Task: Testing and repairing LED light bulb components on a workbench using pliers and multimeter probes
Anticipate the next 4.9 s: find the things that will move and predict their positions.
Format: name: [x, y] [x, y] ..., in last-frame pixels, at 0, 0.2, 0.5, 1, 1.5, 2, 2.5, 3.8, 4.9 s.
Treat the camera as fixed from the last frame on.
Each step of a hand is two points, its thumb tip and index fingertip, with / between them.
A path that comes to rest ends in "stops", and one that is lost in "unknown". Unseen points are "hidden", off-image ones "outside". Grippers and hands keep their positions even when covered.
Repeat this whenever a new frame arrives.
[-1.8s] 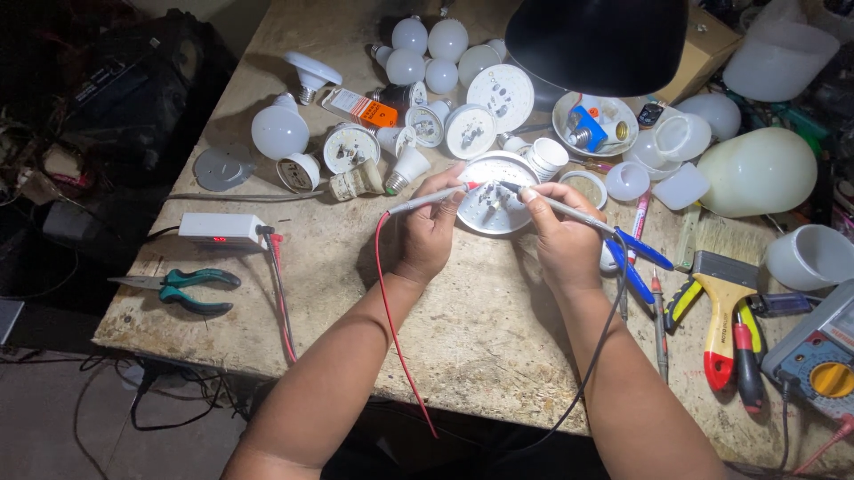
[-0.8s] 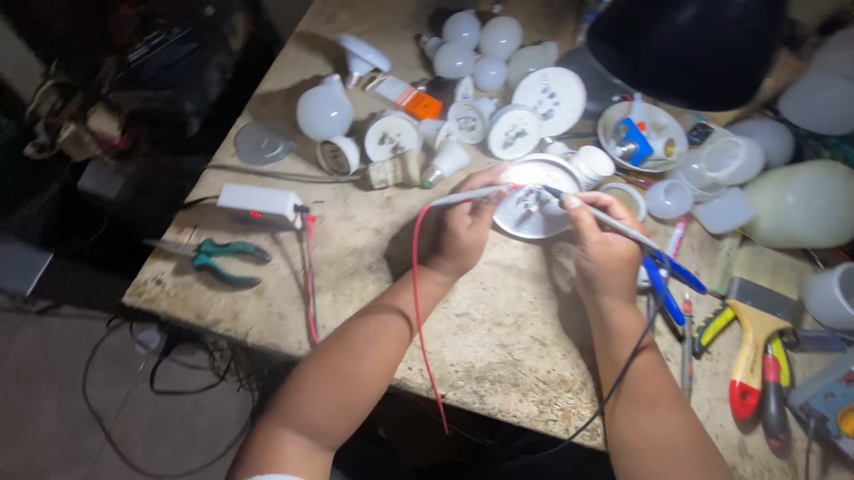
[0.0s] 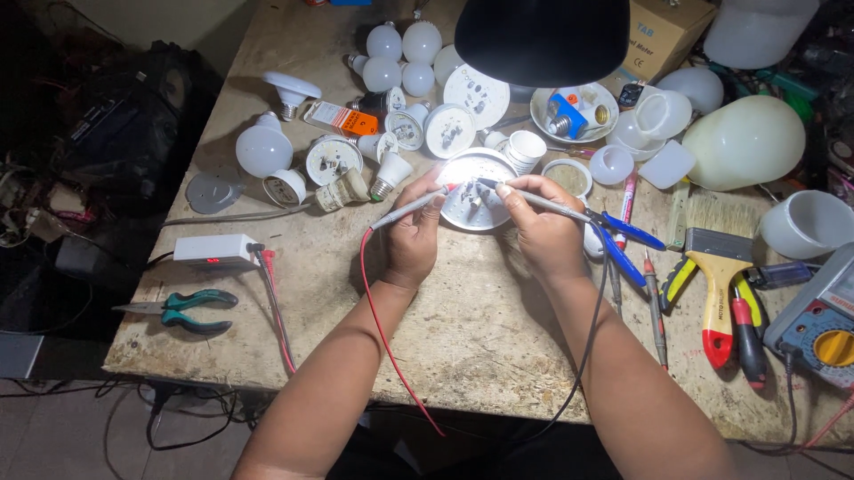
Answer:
left hand: [445, 194]/[445, 193] [442, 192]/[441, 189] [443, 191]/[442, 189] [442, 192]/[441, 190] [439, 189]/[439, 187] [424, 188]/[428, 185] [428, 188]/[432, 189] [440, 196]/[441, 194] [433, 191]/[437, 192]

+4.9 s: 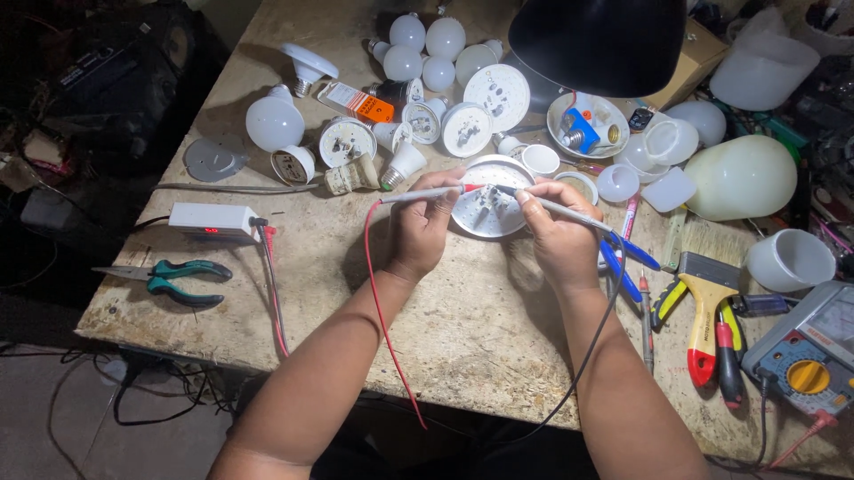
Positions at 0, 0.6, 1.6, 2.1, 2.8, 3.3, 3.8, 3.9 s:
red-tipped test probe: [426, 195] [416, 186] [423, 190] [424, 191] [398, 178] [409, 183] [427, 191] [426, 191]
left hand: [455, 185]/[457, 186] [445, 179]/[449, 182] [455, 184]/[456, 184] [457, 184]/[458, 186] [423, 171]/[431, 175] [437, 176]/[440, 181] [456, 183]/[455, 184] [455, 184]/[455, 184]

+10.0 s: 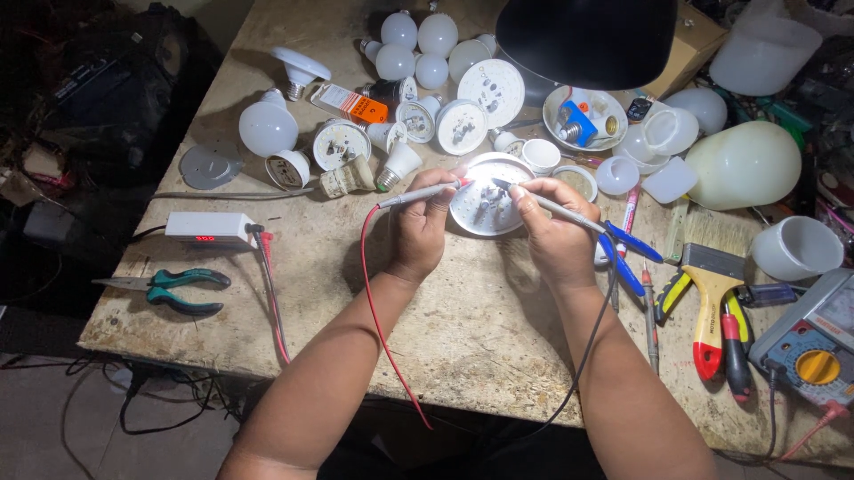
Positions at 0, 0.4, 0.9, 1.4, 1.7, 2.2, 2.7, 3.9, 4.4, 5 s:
left hand: [452, 183]/[456, 183] [451, 185]/[454, 183] [434, 180]/[439, 176] [447, 180]/[450, 177] [451, 180]/[453, 177] [453, 180]/[455, 178] [453, 180]/[455, 177] [450, 180]/[453, 179] [453, 180]/[455, 178] [443, 182]/[448, 182]

